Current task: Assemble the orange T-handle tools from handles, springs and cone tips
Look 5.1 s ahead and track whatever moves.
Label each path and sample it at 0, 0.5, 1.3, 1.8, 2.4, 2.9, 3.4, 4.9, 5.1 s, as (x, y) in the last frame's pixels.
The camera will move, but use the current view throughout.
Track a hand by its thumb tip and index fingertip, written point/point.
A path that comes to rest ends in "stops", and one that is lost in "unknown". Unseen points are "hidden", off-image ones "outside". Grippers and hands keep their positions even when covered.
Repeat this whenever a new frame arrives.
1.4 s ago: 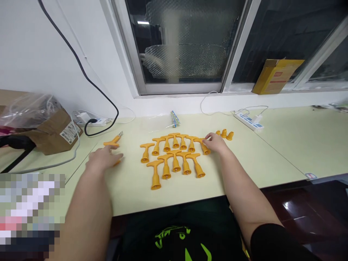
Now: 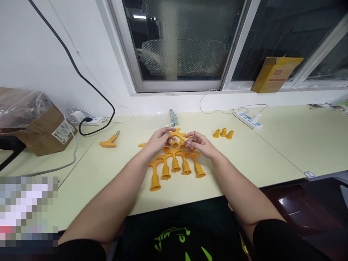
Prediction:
orange T-handle with metal spiral: (177, 134) (185, 131) (181, 134) (172, 140) (149, 132) (151, 132) (158, 136) (162, 142) (162, 142)
orange cone tip: (216, 134) (216, 134) (216, 134) (216, 134) (216, 133) (209, 132) (188, 141) (184, 142) (183, 143)
left hand: (172, 132)/(176, 131) (159, 132)/(162, 128) (165, 130)/(171, 124) (173, 143)/(170, 140) (154, 133)/(148, 130) (155, 134)/(151, 127) (161, 136)/(157, 130) (177, 145)/(166, 141) (177, 146)/(165, 142)
right hand: (187, 143)/(187, 138) (191, 140)/(192, 138) (190, 144)/(190, 140) (195, 139)/(195, 137) (212, 135)/(215, 128) (207, 132)/(209, 129) (183, 145)/(185, 138) (181, 147)/(183, 141) (181, 146)/(181, 142)

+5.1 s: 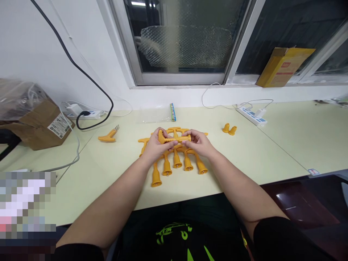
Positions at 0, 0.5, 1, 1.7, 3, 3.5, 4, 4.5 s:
orange T-handle with metal spiral: (162, 138) (163, 137) (163, 137) (164, 139) (210, 131) stops
orange T-handle with metal spiral: (108, 136) (108, 136) (108, 136) (108, 136) (115, 135) (128, 126) (145, 132) (154, 131)
orange cone tip: (185, 138) (184, 141) (183, 142) (176, 147) hidden (213, 139) stops
orange cone tip: (226, 128) (226, 128) (226, 128) (226, 128) (226, 128) (227, 126) (223, 121) (192, 131)
left hand: (178, 142)/(166, 138) (178, 141)/(165, 139) (177, 141)/(166, 139) (172, 140)/(171, 137) (121, 138)/(116, 134) (130, 121)/(123, 119) (152, 126)/(150, 124) (163, 133)/(159, 131)
right hand: (182, 142)/(183, 138) (181, 145)/(181, 139) (180, 146)/(181, 141) (179, 154)/(177, 146) (211, 138)/(211, 136) (226, 126)/(226, 122) (221, 124)/(221, 122) (188, 135)/(188, 130)

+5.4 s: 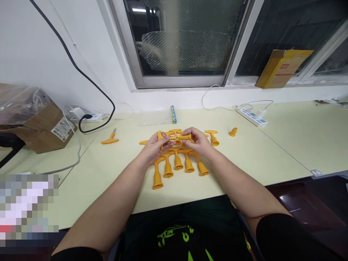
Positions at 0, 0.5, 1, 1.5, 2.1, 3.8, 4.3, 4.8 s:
orange T-handle with metal spiral: (161, 137) (161, 138) (157, 136) (158, 136) (159, 141) (141, 123) (129, 144) (132, 145)
orange cone tip: (185, 137) (183, 139) (179, 139) (178, 140) (180, 145) (154, 143) (129, 157) (131, 156)
left hand: (170, 137)/(165, 137) (175, 143)/(164, 140) (172, 138)/(160, 137) (173, 138)/(160, 137) (176, 146)/(161, 141) (145, 125)/(140, 121) (133, 146)/(130, 142) unknown
right hand: (184, 141)/(183, 136) (179, 143)/(180, 141) (180, 143)/(181, 137) (178, 144)/(179, 137) (178, 141)/(180, 143) (184, 138)/(186, 135) (194, 131)/(196, 131) (216, 122)/(217, 122)

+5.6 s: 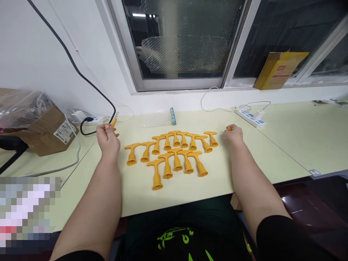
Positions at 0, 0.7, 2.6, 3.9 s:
orange T-handle with metal spiral: (123, 140) (157, 139) (164, 147) (159, 140)
orange cone tip: (229, 128) (190, 135) (184, 150) (178, 141)
right hand: (226, 133)/(226, 129) (189, 139)/(189, 133) (179, 142)/(180, 147) (180, 144)/(180, 139)

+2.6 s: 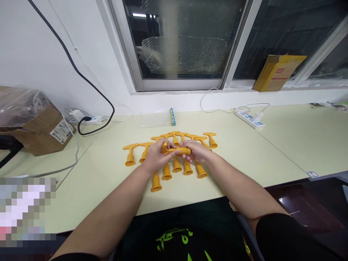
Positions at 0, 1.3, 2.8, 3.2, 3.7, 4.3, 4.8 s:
orange T-handle with metal spiral: (164, 149) (160, 141) stops
orange cone tip: (184, 151) (178, 143) (177, 143) (178, 144) (176, 144) (177, 144) (180, 143)
left hand: (178, 152)/(167, 149) (172, 141)/(164, 142) (168, 136)/(165, 141) stops
right hand: (179, 143)/(180, 148) (179, 145)/(179, 140) (178, 148)/(178, 140) (178, 147)/(177, 141) (180, 145)/(178, 143) (181, 144)/(179, 144) (180, 146)/(181, 141)

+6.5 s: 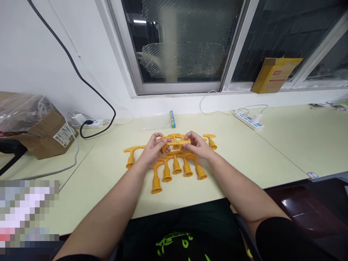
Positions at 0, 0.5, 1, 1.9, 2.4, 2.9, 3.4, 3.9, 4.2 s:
orange T-handle with metal spiral: (132, 150) (132, 150) (132, 150) (132, 150) (132, 150) (132, 150) (135, 145) stops
orange T-handle with metal spiral: (165, 144) (198, 126) (193, 127) stops
orange cone tip: (184, 143) (204, 132) (196, 134) stops
left hand: (168, 140)/(163, 138) (159, 141)/(158, 140) (152, 142)/(152, 141) (123, 138)/(120, 138) (125, 138)/(122, 138) (127, 143)/(124, 140) (137, 146)/(132, 144) (137, 143)/(134, 142) (139, 144)/(137, 143)
right hand: (184, 145)/(186, 141) (198, 134)/(198, 131) (200, 136)/(198, 133) (226, 130)/(226, 130) (215, 133)/(215, 132) (216, 132)/(215, 133) (215, 133)/(214, 133) (206, 136)/(204, 133) (191, 141)/(192, 133)

